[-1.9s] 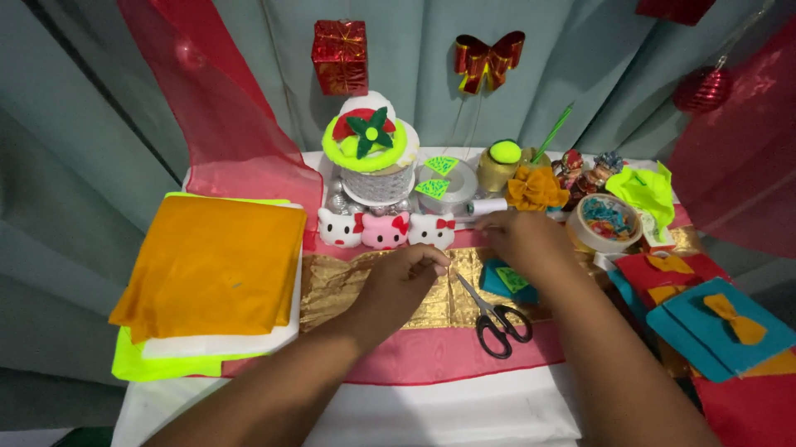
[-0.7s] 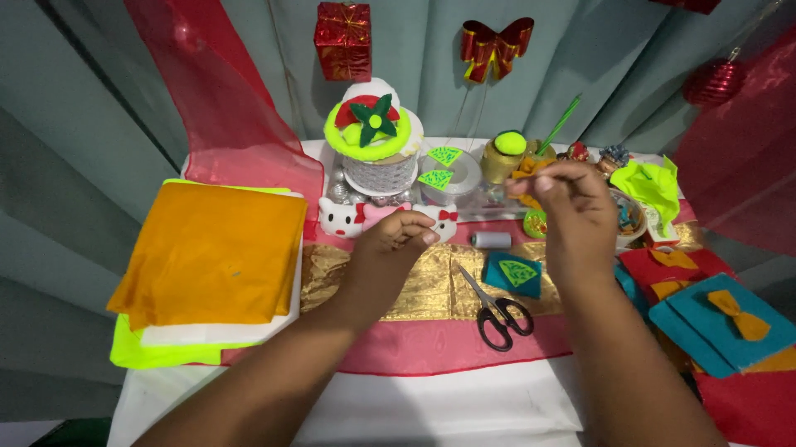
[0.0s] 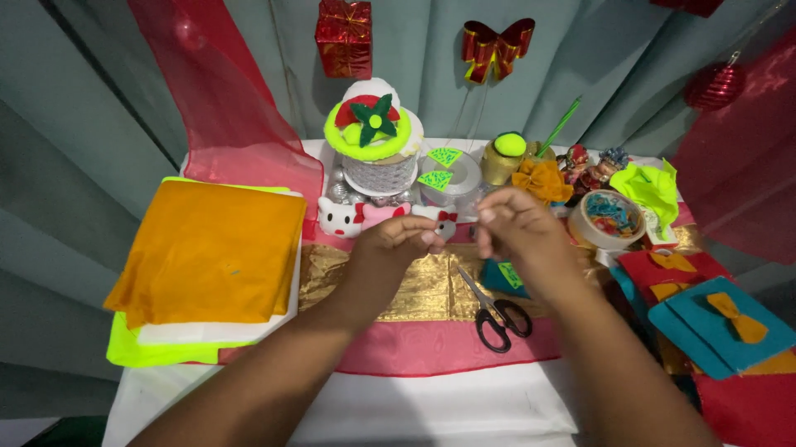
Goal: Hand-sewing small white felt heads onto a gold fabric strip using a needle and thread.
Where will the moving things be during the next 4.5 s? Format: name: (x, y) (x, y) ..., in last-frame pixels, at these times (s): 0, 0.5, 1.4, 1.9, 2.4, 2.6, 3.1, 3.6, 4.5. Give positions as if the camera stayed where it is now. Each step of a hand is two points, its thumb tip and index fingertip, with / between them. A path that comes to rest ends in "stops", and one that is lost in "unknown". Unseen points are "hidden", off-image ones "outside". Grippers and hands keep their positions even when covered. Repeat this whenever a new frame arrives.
sewing needle with white thread: (458, 232) (440, 240) (437, 236) (445, 239) stops
left hand: (432, 235)/(437, 223) (435, 238)/(440, 232) (425, 226)/(419, 225) (433, 246)/(433, 239) (433, 243)/(441, 233) stops
right hand: (486, 213)/(481, 205) (454, 233)/(450, 231) (460, 232)/(449, 225) (465, 220)/(462, 219) (457, 227)/(452, 225) (455, 227)/(452, 228) (452, 229)/(449, 226) (449, 231)/(447, 228) (451, 229)/(446, 221)

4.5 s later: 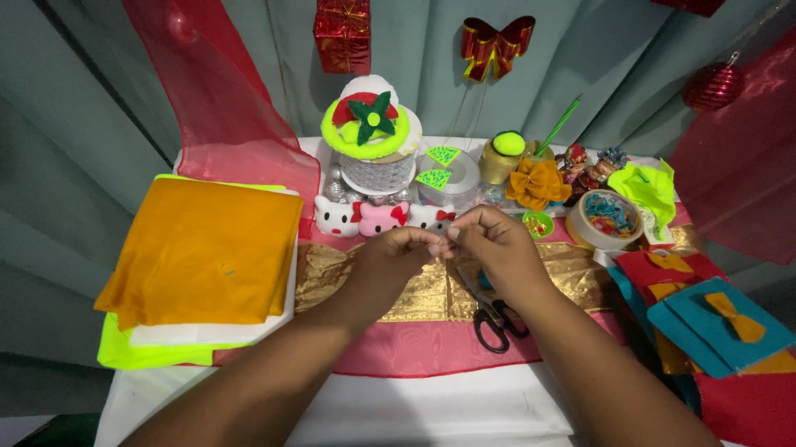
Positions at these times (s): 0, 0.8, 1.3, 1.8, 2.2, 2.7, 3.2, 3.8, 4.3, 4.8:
white thread spool: hidden hidden hidden hidden hidden hidden hidden (479, 229) (480, 263) (456, 246)
sewing needle with white thread: (442, 242) (441, 239) (441, 239) (442, 241) (442, 241) (441, 240) (441, 239) (457, 229) (495, 219) (506, 213)
right hand: (450, 229)/(445, 221) (449, 227)/(445, 224) (451, 228)/(450, 226) (453, 228)/(448, 227) (450, 229)/(449, 225) (445, 229)/(442, 222) (449, 233)/(444, 221) (495, 200)/(493, 200) (604, 158)/(609, 158) (635, 149)/(631, 150)

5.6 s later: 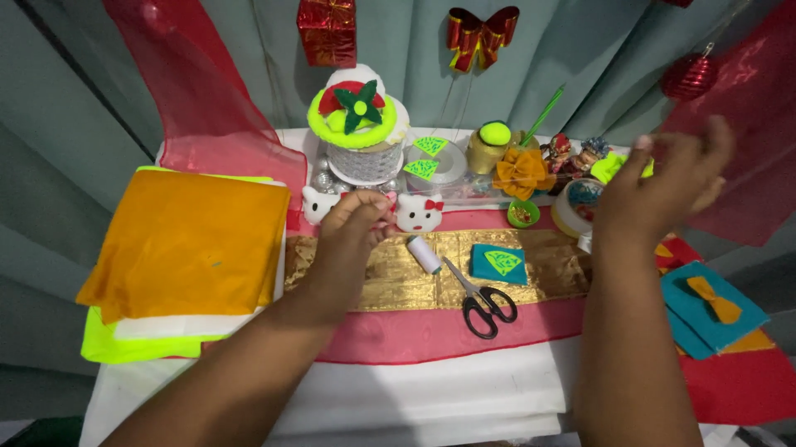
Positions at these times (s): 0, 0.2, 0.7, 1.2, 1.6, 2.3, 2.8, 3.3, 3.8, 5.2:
white thread spool: (424, 255) (414, 273) (414, 273) (414, 273) (414, 273) (434, 265) (477, 248) (491, 239) (457, 229) (457, 229)
sewing needle with white thread: hidden hidden hidden (433, 227) (434, 236) (456, 222) (487, 210) (504, 191) (513, 185) hidden
left hand: (381, 205)/(388, 204) (389, 214)/(397, 215) (422, 238)/(416, 236) (428, 236)/(432, 219) (433, 247)/(436, 243) (439, 245)/(444, 243) (440, 250)/(451, 247) (429, 233)/(440, 237) (420, 227)/(433, 224) (401, 246)/(407, 254)
right hand: (649, 142)/(652, 144) (555, 155)/(582, 132) (430, 243)/(425, 232) (438, 227)/(437, 219) (436, 228)/(435, 221) (483, 196)/(481, 190) (555, 162)/(553, 156) (608, 146)/(608, 147) (646, 146)/(648, 148) (677, 145)/(679, 152)

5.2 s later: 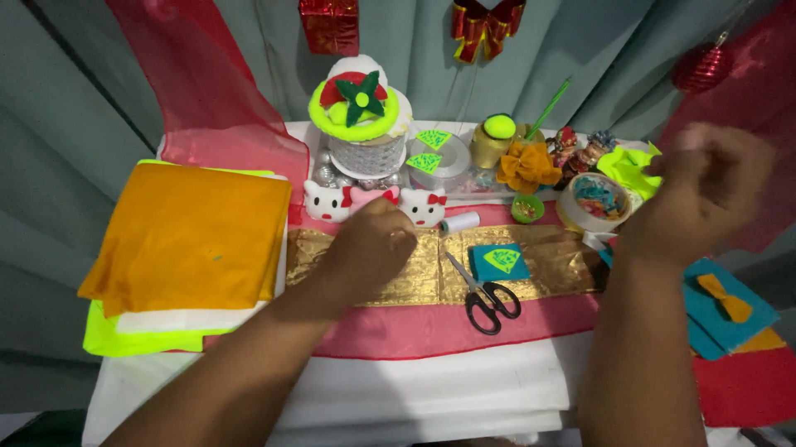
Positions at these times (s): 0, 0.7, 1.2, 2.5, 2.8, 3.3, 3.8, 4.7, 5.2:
sewing needle with white thread: hidden hidden (475, 180) hidden hidden (476, 200) (483, 193) (460, 211) (447, 222)
left hand: (404, 239)/(410, 248) (435, 231)/(448, 235) (404, 204)/(413, 216) (411, 216)/(415, 181) (441, 235)/(454, 234) (434, 223)/(440, 234) (428, 215)/(432, 226) (393, 231)/(406, 185) (440, 236)/(449, 226)
right hand: (689, 137)/(691, 144) (450, 215)/(447, 216) (590, 152)/(591, 152) (538, 171)/(536, 169) (446, 226)/(446, 216) (531, 168)/(530, 166) (568, 153)/(566, 148) (558, 158)/(558, 154) (457, 212)/(453, 208)

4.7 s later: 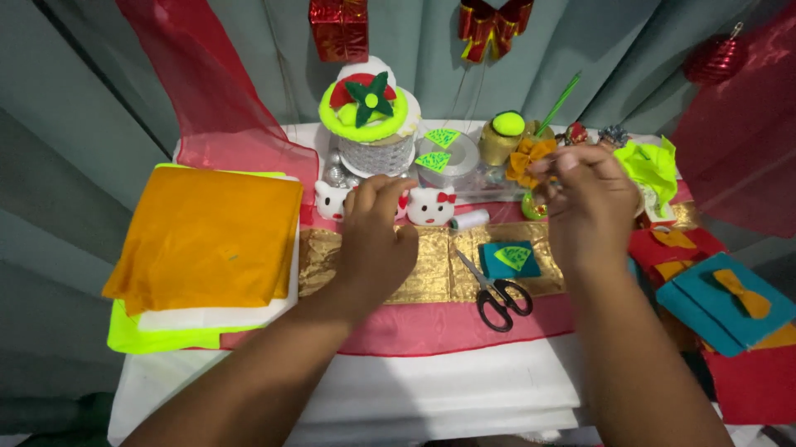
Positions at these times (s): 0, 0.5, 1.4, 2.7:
sewing needle with white thread: (466, 211) (454, 222) (471, 217) (553, 172)
left hand: (401, 231)/(412, 186) (446, 236)/(455, 226) (448, 239)/(459, 242) (413, 215)/(426, 216)
right hand: (564, 156)/(563, 153) (463, 212)/(459, 208) (537, 169)/(534, 164) (763, 145)/(742, 132)

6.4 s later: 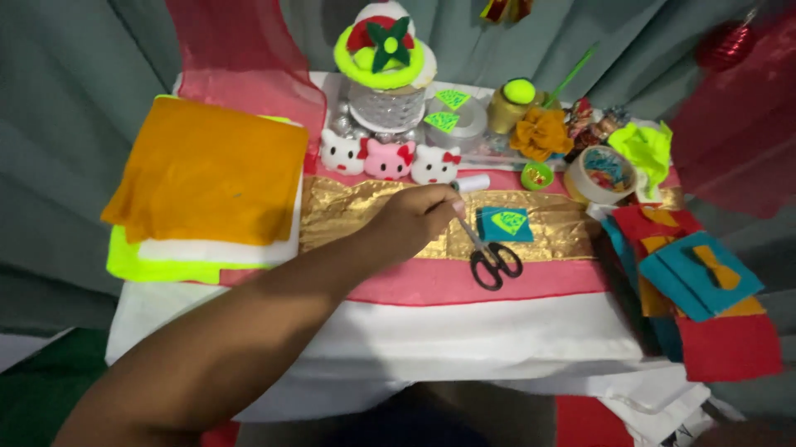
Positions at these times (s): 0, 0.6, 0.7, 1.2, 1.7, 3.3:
sewing needle with white thread: hidden hidden hidden (495, 175) (556, 143) (603, 167)
left hand: (456, 204)/(461, 217) (451, 189)/(459, 203) (455, 190)/(460, 204) (458, 192)/(466, 203) (452, 186)/(465, 203) (424, 167)/(436, 180)
right hand: outside/(771, 24) (465, 184)/(455, 174) (463, 185)/(458, 181) (557, 137)/(557, 137) (684, 116)/(682, 114) unknown

